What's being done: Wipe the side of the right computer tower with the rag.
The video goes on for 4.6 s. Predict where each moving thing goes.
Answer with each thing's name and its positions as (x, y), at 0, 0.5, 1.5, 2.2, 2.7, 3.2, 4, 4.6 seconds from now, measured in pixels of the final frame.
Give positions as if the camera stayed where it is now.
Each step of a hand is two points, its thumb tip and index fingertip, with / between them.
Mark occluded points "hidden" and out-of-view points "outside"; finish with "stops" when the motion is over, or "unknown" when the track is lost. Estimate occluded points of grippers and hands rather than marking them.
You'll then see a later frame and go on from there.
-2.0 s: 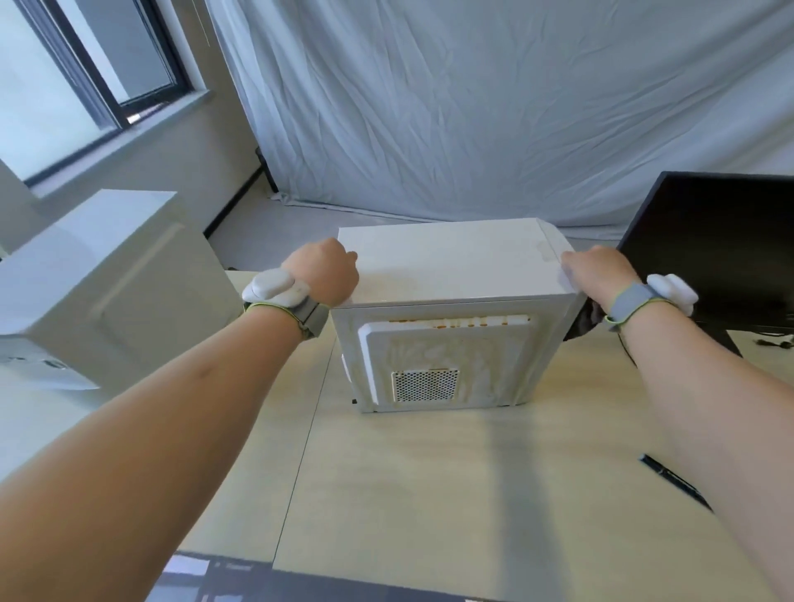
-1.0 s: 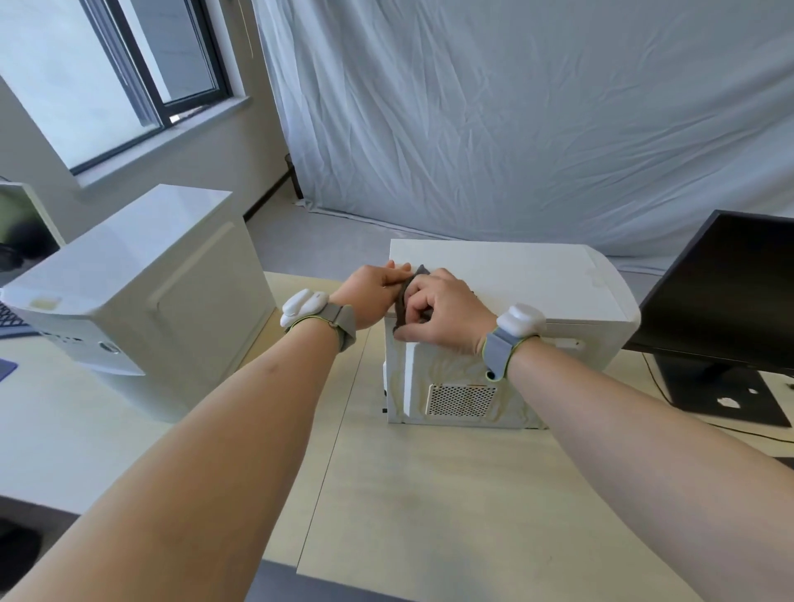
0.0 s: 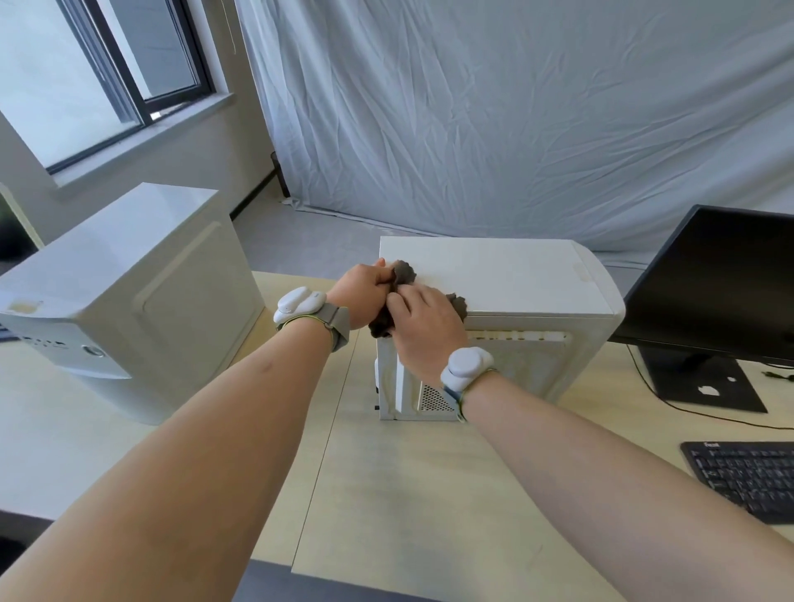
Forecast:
dark gray rag: (397, 295) (505, 305) (404, 299) (383, 398) (400, 342) (508, 355) (555, 342) (579, 334)
left hand: (385, 286)/(405, 283) (392, 283)/(409, 276) (387, 289)/(406, 277) (384, 287)/(406, 277) (388, 287)/(409, 278) (434, 289)/(444, 278) (448, 275)/(451, 268) (448, 274)/(451, 267)
right hand: (401, 327)/(397, 310) (513, 329)/(511, 308) (414, 321)/(406, 308) (394, 374)/(381, 376) (404, 321)/(396, 326) (530, 331)/(526, 339) (551, 334)/(553, 325) (571, 330)/(571, 321)

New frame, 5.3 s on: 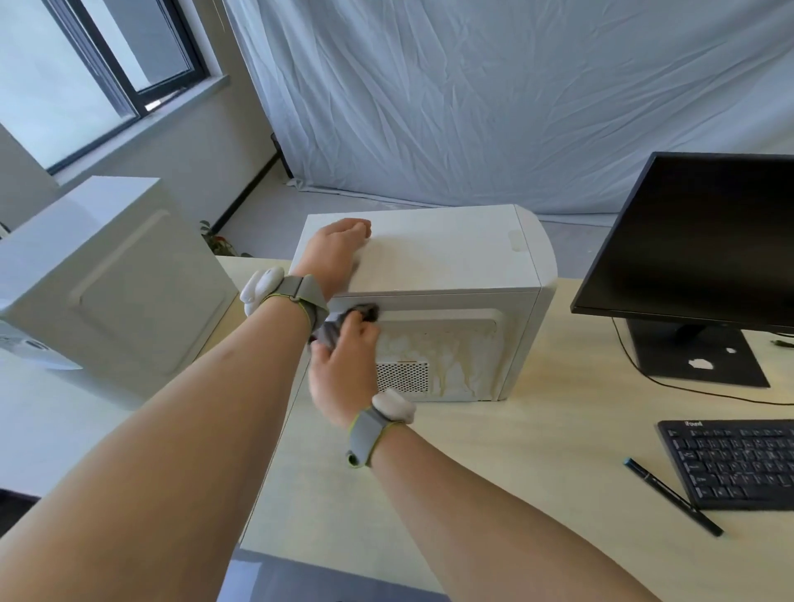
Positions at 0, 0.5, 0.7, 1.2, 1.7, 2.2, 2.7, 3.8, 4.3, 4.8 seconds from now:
dark gray rag: (344, 321) (510, 308) (501, 315) (508, 327) (504, 350) (510, 343) (500, 363) (521, 329) (523, 404) (510, 413)
left hand: (367, 228)/(375, 233) (401, 248)/(392, 242) (428, 255)/(416, 250) (429, 255)/(433, 234) (429, 255)/(433, 235) (431, 255)/(434, 233) (430, 256)/(433, 234) (430, 254)/(433, 235) (432, 256)/(432, 245) (439, 254)/(430, 245)
right hand: (319, 344)/(336, 327) (511, 304)/(530, 299) (506, 309)/(521, 307) (514, 322)/(525, 321) (514, 337)/(523, 340) (522, 325)/(524, 327) (507, 347)/(509, 352) (539, 311)/(551, 317) (536, 391)/(531, 401) (507, 416)/(510, 418)

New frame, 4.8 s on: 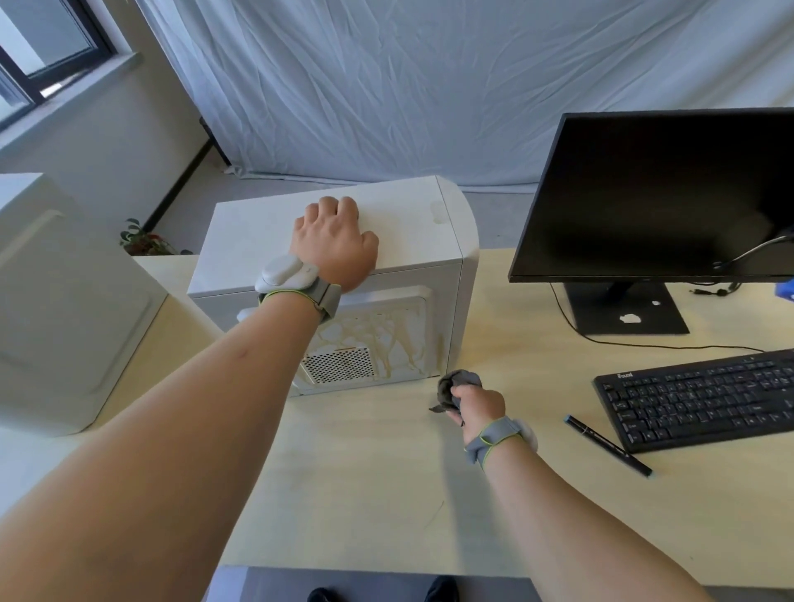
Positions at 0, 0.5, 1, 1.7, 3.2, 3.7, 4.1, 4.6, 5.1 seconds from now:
dark gray rag: (454, 389) (445, 334) (443, 367) (453, 366) (455, 390) (426, 385) (448, 386) (453, 395) (400, 400)
right hand: (450, 392)/(454, 394) (453, 333)/(454, 333) (454, 366)/(454, 360) (466, 353)/(461, 353) (463, 369)/(457, 379) (428, 387)/(429, 378) (452, 386)/(449, 380) (457, 392)/(454, 387) (405, 396)/(403, 384)

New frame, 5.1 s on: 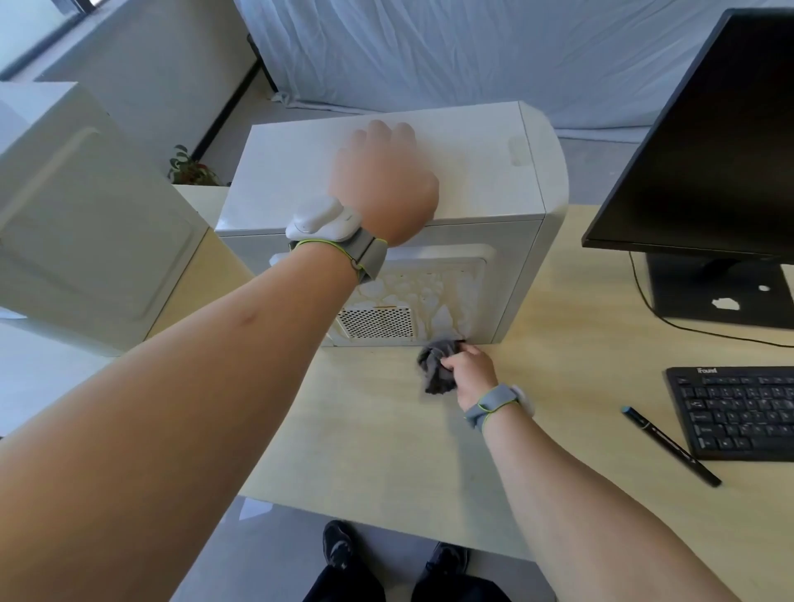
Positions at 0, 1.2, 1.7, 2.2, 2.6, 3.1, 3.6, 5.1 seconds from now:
dark gray rag: (438, 365) (510, 294) (462, 365) (469, 292) (468, 363) (459, 346) (491, 263) (438, 327)
right hand: (444, 362)/(444, 348) (520, 283)/(524, 281) (466, 362)/(468, 357) (477, 277)/(480, 271) (482, 350)/(468, 346) (468, 340)/(459, 333) (510, 264)/(496, 246) (451, 339)/(448, 331)

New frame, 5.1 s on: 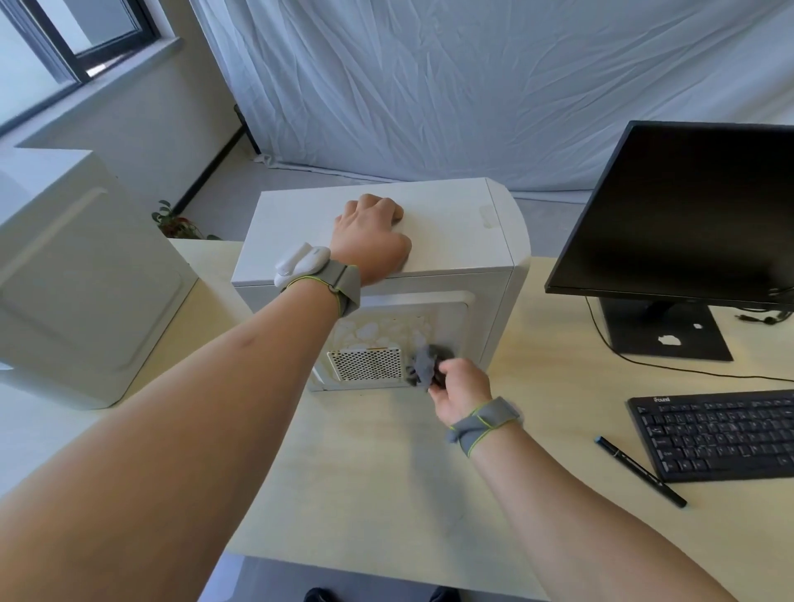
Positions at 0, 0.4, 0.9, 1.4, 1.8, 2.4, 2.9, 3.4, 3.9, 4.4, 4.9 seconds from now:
dark gray rag: (427, 366) (435, 356) (414, 327) (430, 411) (410, 395) (424, 354) (418, 397) (391, 378) (419, 338) (353, 348) (358, 325)
left hand: (396, 239)/(397, 212) (397, 240)/(398, 214) (398, 242)/(399, 215) (391, 234)/(395, 215) (379, 225)/(382, 198) (372, 233)/(375, 194) (369, 231)/(372, 199) (370, 230)/(372, 198) (369, 230)/(371, 197) (355, 224)/(363, 193) (316, 228)/(328, 221)
right hand: (439, 376)/(436, 369) (452, 345)/(445, 351) (429, 334)/(424, 321) (439, 400)/(432, 397) (413, 387)/(416, 382) (443, 332)/(432, 321) (429, 409)/(430, 392) (404, 370)/(406, 360) (430, 324)/(434, 314) (361, 330)/(377, 328) (347, 315)/(375, 313)

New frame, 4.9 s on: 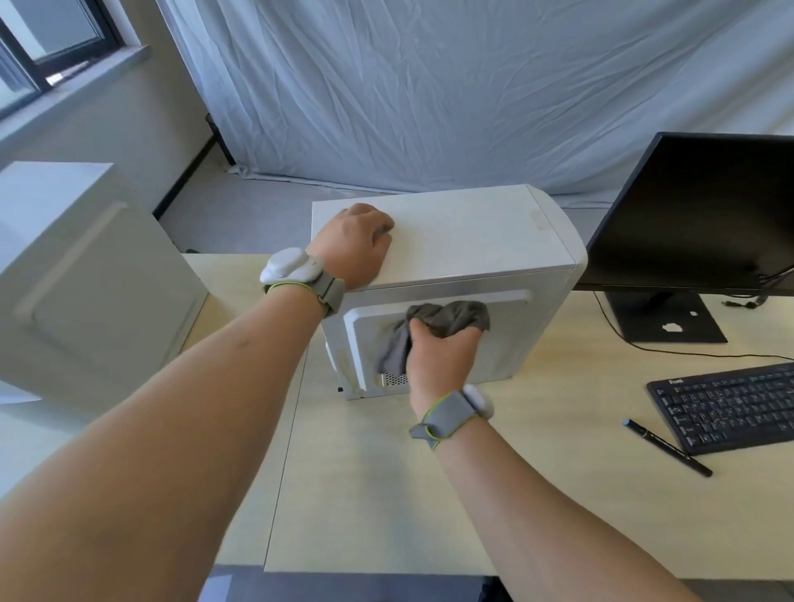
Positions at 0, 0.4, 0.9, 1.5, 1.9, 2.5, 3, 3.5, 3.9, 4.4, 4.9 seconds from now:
dark gray rag: (428, 326) (431, 319) (405, 337) (352, 338) (509, 332) (452, 347) (378, 369) (394, 368) (452, 352) (399, 365) (391, 373)
right hand: (416, 318)/(444, 314) (426, 304)/(452, 297) (414, 321)/(421, 311) (375, 351)/(367, 343) (516, 324)/(534, 317) (466, 331)/(490, 328) (378, 361)/(383, 361) (398, 364)/(401, 363) (456, 356)/(467, 345) (409, 361)/(410, 357) (390, 366)/(404, 359)

